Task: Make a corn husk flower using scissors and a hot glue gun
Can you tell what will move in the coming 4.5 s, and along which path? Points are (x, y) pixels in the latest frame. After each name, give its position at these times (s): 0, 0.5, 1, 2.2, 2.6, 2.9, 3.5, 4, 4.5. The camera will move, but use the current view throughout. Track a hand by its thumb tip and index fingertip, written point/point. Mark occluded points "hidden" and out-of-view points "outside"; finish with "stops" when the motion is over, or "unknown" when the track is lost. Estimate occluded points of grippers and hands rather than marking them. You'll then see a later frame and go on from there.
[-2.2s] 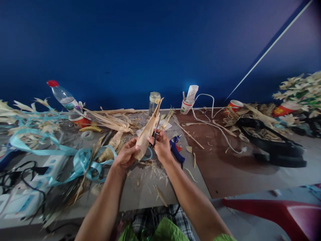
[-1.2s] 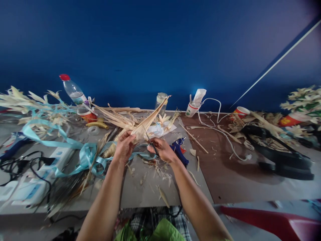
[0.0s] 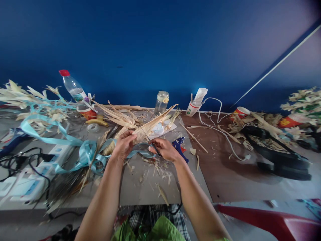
black-handled scissors: (151, 142) (151, 142) (151, 143) (151, 142) (151, 141) (161, 133) (163, 132) (167, 131) (161, 133)
pale corn husk piece: (139, 134) (138, 134) (138, 134) (140, 137) (141, 136) (148, 134) (151, 140) (150, 135) (149, 135)
left hand: (137, 135)/(134, 134) (137, 135)/(133, 134) (136, 135)/(132, 134) (139, 138)/(135, 137) (139, 137)/(135, 137) (145, 136)/(143, 137) (146, 141)/(146, 139) (141, 133)/(145, 132) (145, 136)/(146, 134)
right hand: (149, 150)/(148, 146) (148, 149)/(146, 146) (147, 149)/(147, 147) (147, 148)/(146, 146) (150, 146)/(150, 145) (152, 139)/(157, 130) (158, 138)/(159, 132) (159, 135)/(164, 130) (153, 138)/(159, 132)

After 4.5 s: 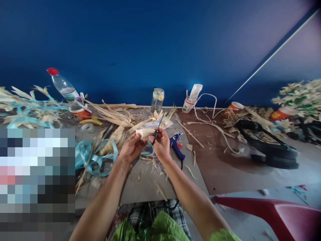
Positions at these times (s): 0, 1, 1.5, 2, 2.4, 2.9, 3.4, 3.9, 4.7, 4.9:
black-handled scissors: (157, 131) (146, 150) (145, 152) (153, 130) (153, 131) (153, 130) (148, 136) (146, 138) (144, 142) (143, 141)
pale corn husk piece: (145, 133) (145, 136) (141, 135) (141, 134) (143, 137) (143, 133) (131, 131) (132, 130) (127, 128) (127, 127)
left hand: (141, 134)/(143, 132) (139, 135)/(139, 136) (135, 134)/(136, 135) (135, 132)/(136, 131) (138, 133)/(139, 133) (142, 134)/(143, 130) (133, 130)/(132, 127) (133, 130)/(131, 128) stops
right hand: (149, 137)/(155, 130) (147, 148)/(148, 142) (145, 152)/(147, 146) (148, 136)/(148, 129) (147, 137)/(150, 130) (145, 136)/(149, 129) (145, 139)/(145, 137) (143, 143)/(142, 142) (143, 149)/(142, 147) (143, 149)/(142, 147)

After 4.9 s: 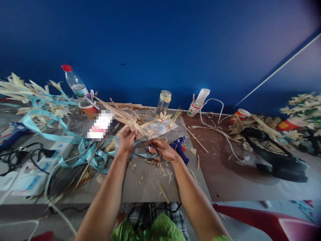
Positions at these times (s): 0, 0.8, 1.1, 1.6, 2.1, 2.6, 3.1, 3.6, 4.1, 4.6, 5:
black-handled scissors: (149, 141) (148, 141) (148, 141) (148, 141) (148, 142) (149, 142) (149, 141) (149, 141) (150, 140) (158, 134) (164, 131)
pale corn husk piece: (133, 126) (134, 126) (134, 126) (134, 126) (133, 126) (136, 128) (138, 129) (140, 130) (141, 131) (150, 135) (154, 136)
left hand: (139, 130)/(138, 129) (139, 130)/(137, 132) (139, 130)/(138, 132) (138, 130)/(138, 132) (138, 130)/(138, 130) (140, 131)/(139, 133) (141, 132)/(141, 132) (145, 134)/(141, 137) (144, 133)/(142, 136) (148, 134)/(147, 139) (137, 141)/(143, 137)
right hand: (149, 149)/(147, 147) (147, 148)/(146, 148) (147, 148)/(146, 149) (147, 148)/(148, 150) (146, 149)/(147, 150) (146, 149)/(146, 148) (146, 149)/(147, 148) (146, 148)/(147, 147) (148, 145)/(149, 145) (151, 139)/(155, 132) (157, 136)/(160, 130)

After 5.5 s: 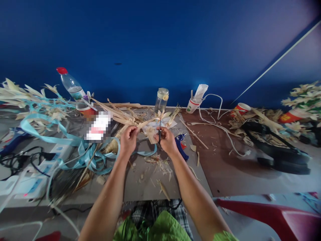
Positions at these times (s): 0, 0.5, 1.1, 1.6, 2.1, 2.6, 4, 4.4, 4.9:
black-handled scissors: (160, 130) (162, 130) (164, 129) (162, 129) (153, 137) (156, 133) (155, 135) (157, 133) (152, 139)
pale corn husk piece: (151, 135) (152, 134) (152, 134) (150, 134) (142, 132) (147, 135) (147, 137) (148, 136) (140, 133)
left hand: (138, 130)/(139, 131) (151, 137)/(150, 139) (147, 134)/(146, 135) (145, 132)/(143, 133) (139, 130)/(137, 131) (144, 133)/(140, 134) (146, 138)/(143, 138) (146, 139)/(143, 139) (137, 132)/(134, 132)
right hand: (154, 135)/(156, 130) (156, 134)/(159, 127) (159, 132)/(163, 126) (157, 133)/(159, 128) (150, 143)/(150, 137) (151, 139)/(154, 129) (150, 141)/(155, 129) (151, 139)/(156, 129) (149, 144)/(149, 138)

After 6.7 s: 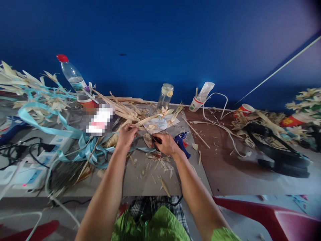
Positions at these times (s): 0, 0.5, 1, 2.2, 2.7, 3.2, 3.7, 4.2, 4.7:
black-handled scissors: (151, 137) (150, 137) (150, 137) (169, 125) (169, 125) (151, 134) (149, 139) (151, 141) (151, 141)
pale corn husk piece: (137, 127) (135, 125) (135, 125) (157, 132) (156, 131) (138, 118) (141, 117) (156, 125) (160, 125)
left hand: (138, 127)/(136, 127) (137, 126)/(135, 128) (135, 125)/(135, 130) (155, 134)/(151, 134) (152, 133)/(149, 134) (138, 124)/(134, 124) (138, 125)/(137, 124) (153, 131)/(150, 131) (149, 130)/(148, 131)
right hand: (152, 143)/(150, 139) (153, 143)/(149, 140) (154, 144)/(149, 141) (163, 128)/(167, 122) (163, 128)/(166, 121) (152, 141)/(152, 135) (151, 143)/(151, 140) (155, 129)/(154, 129) (156, 127)/(156, 131)

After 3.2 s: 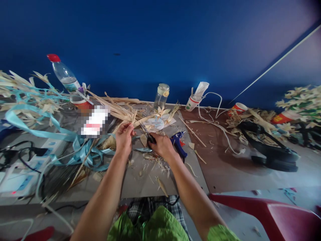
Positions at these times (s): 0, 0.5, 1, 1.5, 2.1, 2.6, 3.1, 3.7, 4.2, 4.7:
black-handled scissors: (147, 135) (146, 139) (148, 141) stops
pale corn husk piece: (134, 118) (137, 118) (152, 126) (156, 126) (166, 124) stops
left hand: (134, 125)/(131, 125) (135, 125)/(133, 125) (149, 132)/(147, 132) (146, 130)/(145, 132) (135, 127)/(134, 124) (144, 130)/(144, 129) (144, 129)/(143, 129) (137, 131)/(137, 128) (140, 135)/(139, 139) (137, 134)/(138, 133)
right hand: (148, 142)/(149, 136) (148, 143)/(148, 140) (151, 129)/(151, 129) (153, 128)/(153, 131) (160, 126)/(159, 130) stops

